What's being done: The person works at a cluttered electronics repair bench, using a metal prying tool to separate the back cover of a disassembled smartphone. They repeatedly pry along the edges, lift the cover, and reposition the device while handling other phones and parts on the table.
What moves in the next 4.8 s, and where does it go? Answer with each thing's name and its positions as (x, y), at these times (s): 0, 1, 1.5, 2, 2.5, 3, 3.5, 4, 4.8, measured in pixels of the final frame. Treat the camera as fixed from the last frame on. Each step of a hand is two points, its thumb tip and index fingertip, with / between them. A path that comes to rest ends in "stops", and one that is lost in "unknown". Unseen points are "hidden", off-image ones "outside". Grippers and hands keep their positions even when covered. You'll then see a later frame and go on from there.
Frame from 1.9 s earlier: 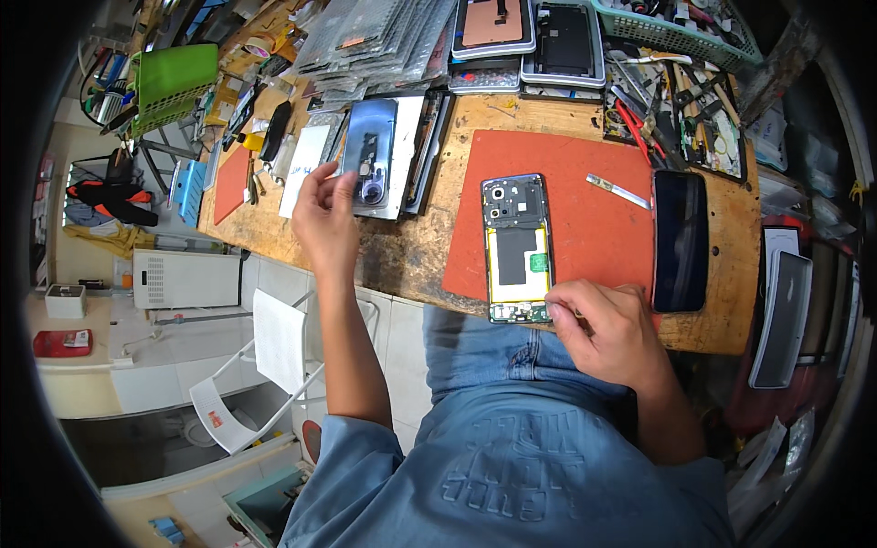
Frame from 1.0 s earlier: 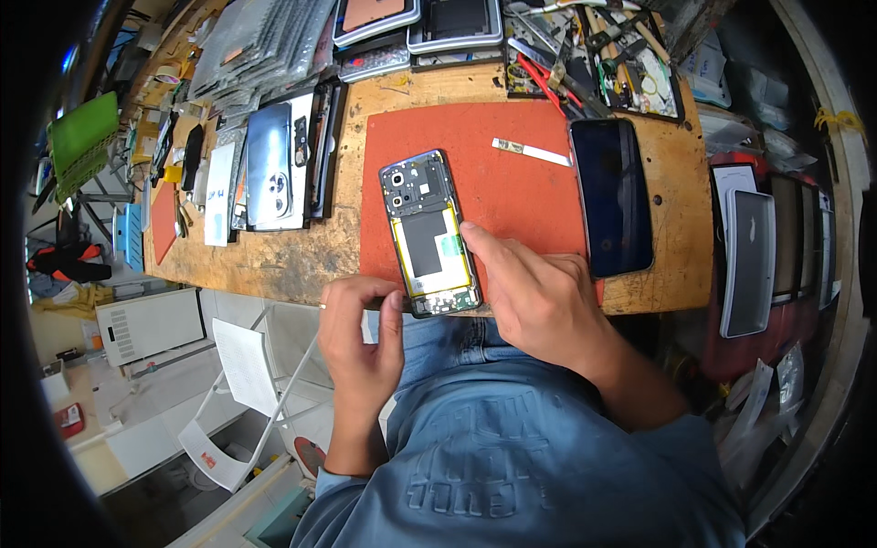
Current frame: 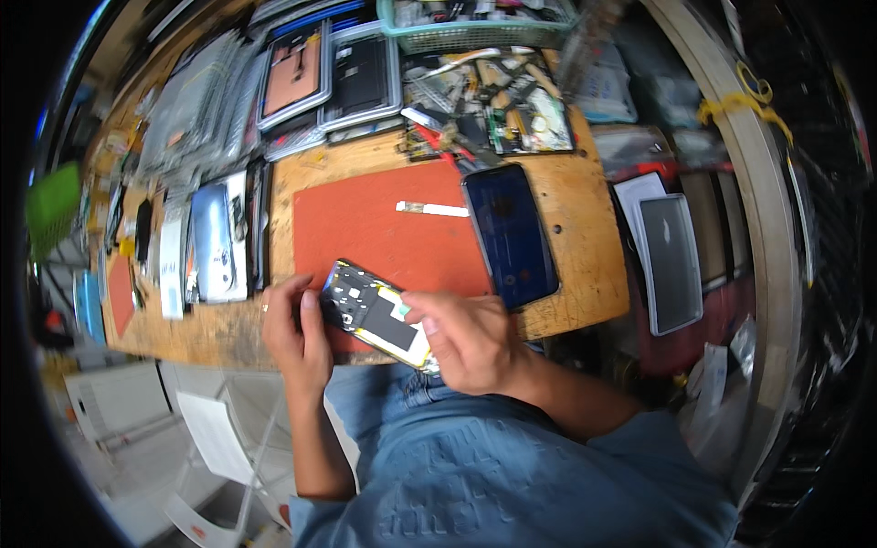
opened smartphone with exposed battery: (385, 316) (401, 307) (406, 308) stops
small brass screwdriver: hidden (363, 248) (333, 283) hidden hidden hidden (340, 247) (340, 243) hidden
left hand: (316, 290)/(309, 269) (329, 276)/(331, 261) (335, 279)/(332, 265) (334, 278)/(333, 265) (331, 274)/(329, 261) (321, 273)/(317, 278) (315, 272)/(314, 284) (314, 272)/(320, 283) (317, 274)/(309, 272)
right hand: (427, 317)/(411, 291) (358, 254)/(328, 223) (341, 275)/(327, 273) (366, 277)/(332, 263) (346, 276)/(311, 264) (344, 216)/(319, 206) (334, 238)/(313, 226) (332, 252)/(315, 244) (332, 280)/(319, 270)

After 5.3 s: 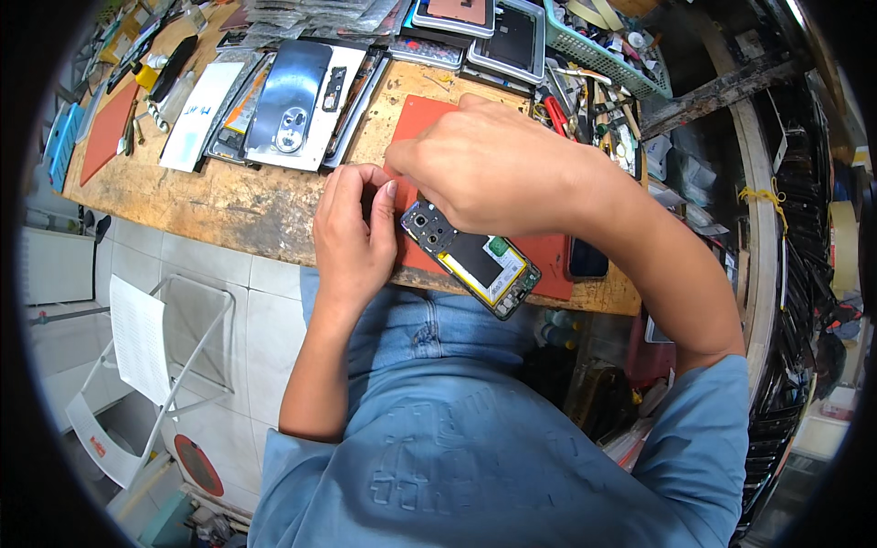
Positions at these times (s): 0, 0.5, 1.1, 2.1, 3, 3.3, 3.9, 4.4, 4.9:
opened smartphone with exposed battery: (469, 253) (469, 253) (473, 250) (478, 251) (473, 251) (473, 251) (487, 255) stops
small brass screwdriver: hidden (425, 175) (468, 160) hidden hidden hidden hidden hidden (502, 180)
left hand: (386, 187)/(380, 181) (396, 187)/(390, 183) (408, 208)/(405, 198) (400, 212)/(398, 198) (324, 184)/(324, 177) (298, 121)/(300, 109) (425, 206)/(421, 201) (450, 217)/(449, 211) (453, 202)/(453, 190)
right hand: (441, 191)/(411, 183) (428, 167)/(413, 157) (468, 153)/(460, 139) (469, 189)/(470, 172) (488, 215)/(488, 201) (491, 210)/(489, 196) (502, 222)/(470, 190) (508, 191)/(492, 173) (510, 168)/(503, 152)

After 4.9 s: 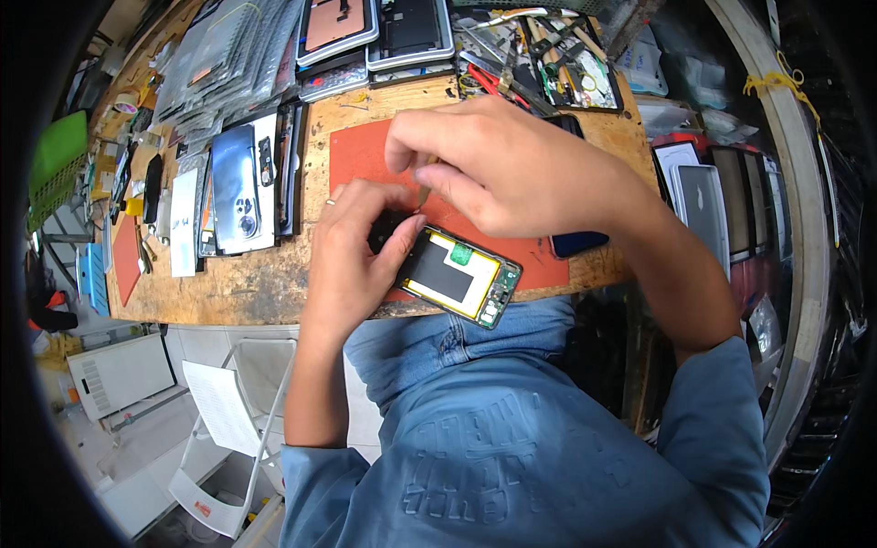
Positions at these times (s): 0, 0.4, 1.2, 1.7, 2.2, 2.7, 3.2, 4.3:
opened smartphone with exposed battery: (445, 267) (435, 266) (445, 271) (441, 268) (441, 273) (448, 269) (432, 267) (424, 243)
left hand: (408, 220)/(401, 209) (335, 236)/(323, 243) (360, 236)/(358, 220) (367, 229)/(368, 211) (372, 225)/(375, 208) (390, 204)/(391, 199) (245, 199)/(239, 203) (340, 260)/(331, 247)
right hand: (429, 173)/(413, 161) (408, 190)/(391, 181) (391, 214)/(389, 206) (414, 211)/(405, 207) (414, 203)/(397, 199) (424, 149)/(406, 114) (462, 265)/(446, 205) (442, 298)/(413, 215)

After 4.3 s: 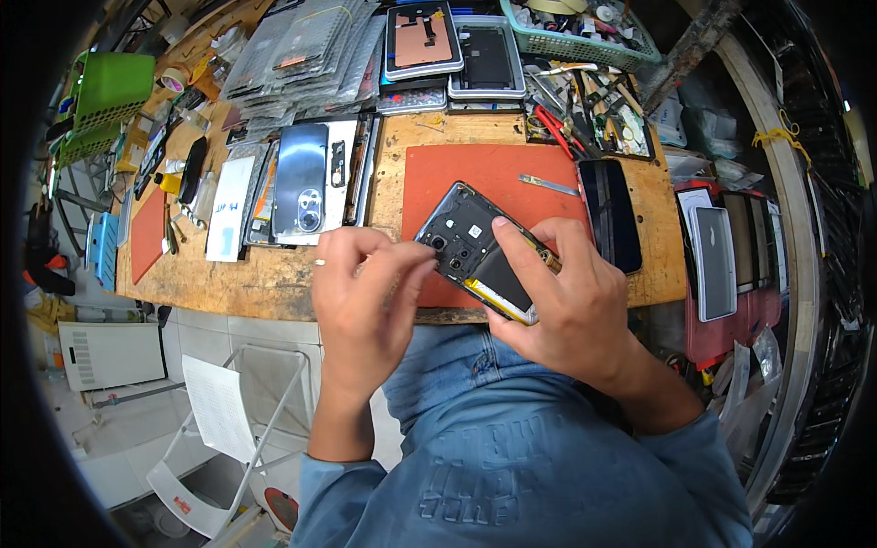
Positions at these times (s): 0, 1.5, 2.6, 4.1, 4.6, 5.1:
opened smartphone with exposed battery: (493, 256) (508, 231) (516, 233) (481, 242) (491, 260) (486, 270)
left hand: (417, 263)/(414, 248) (441, 311)/(445, 296) (495, 312)/(503, 309) (416, 307)/(434, 312) (434, 304)/(434, 299) (472, 305)/(418, 222)
right hand: (501, 309)/(495, 228) (560, 219)/(483, 216) (559, 199)/(493, 190) (511, 279)/(493, 228) (532, 271)/(531, 224) (529, 215)/(520, 188)

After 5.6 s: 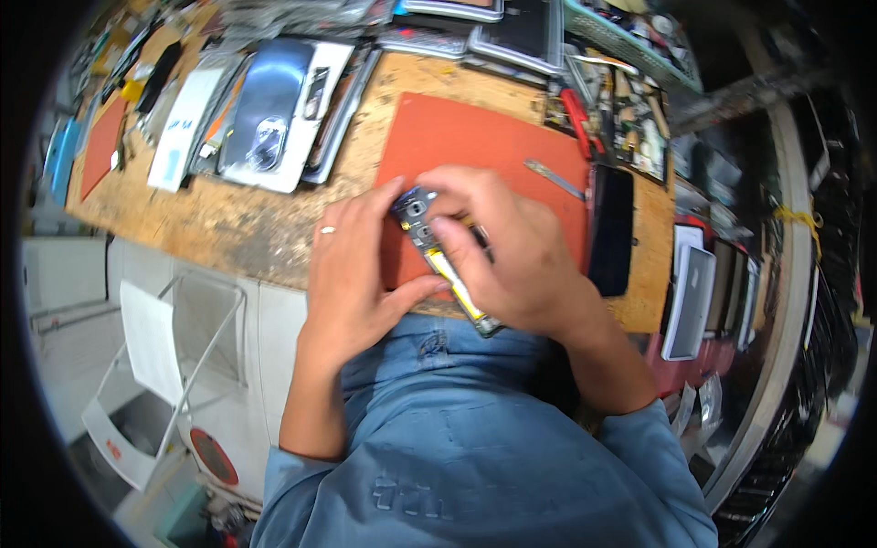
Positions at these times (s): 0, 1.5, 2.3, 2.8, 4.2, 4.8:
small brass screwdriver: (466, 222) (535, 130) (577, 120) (569, 102) (561, 124) (556, 108)
black smartphone in a case: (611, 230) (460, 79) (481, 118) (487, 110) (475, 111) (475, 112)
left hand: (437, 287)/(396, 181) outside/(473, 20) (452, 37)/(508, 68) (450, 26)/(500, 54) (443, 32)/(496, 58) (441, 29)/(490, 50)
right hand: (444, 224)/(427, 177) (507, 144)/(501, 111) (522, 116)/(536, 100) (547, 103)/(525, 88) (514, 120)/(519, 99) (542, 110)/(515, 92)

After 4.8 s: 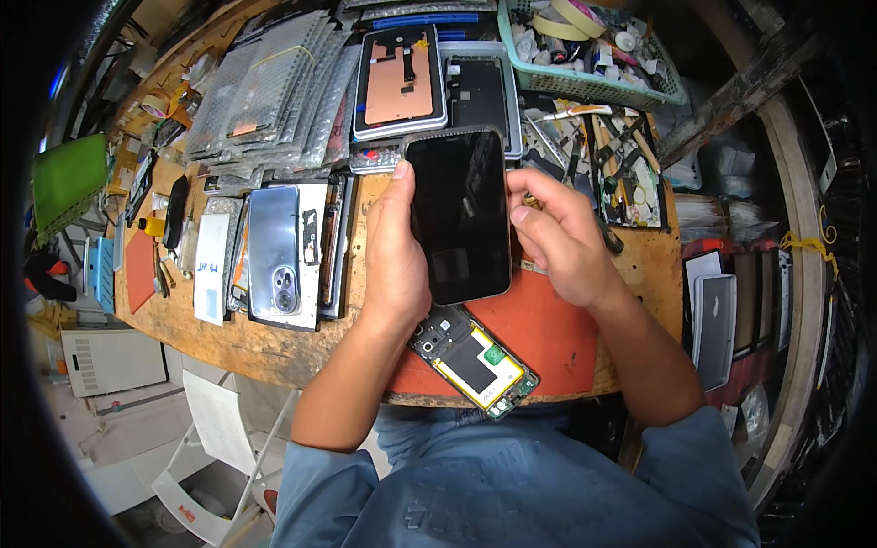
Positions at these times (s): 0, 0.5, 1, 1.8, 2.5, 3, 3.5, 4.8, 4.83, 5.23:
right hand: (515, 210)/(486, 196) (507, 216)/(489, 197) (503, 221)/(486, 190) (490, 218)/(489, 206) (491, 204)/(497, 211) (495, 201)/(498, 206) (492, 203)/(497, 211) (495, 218)/(501, 219) (497, 218)/(502, 220) (501, 217)/(499, 211)

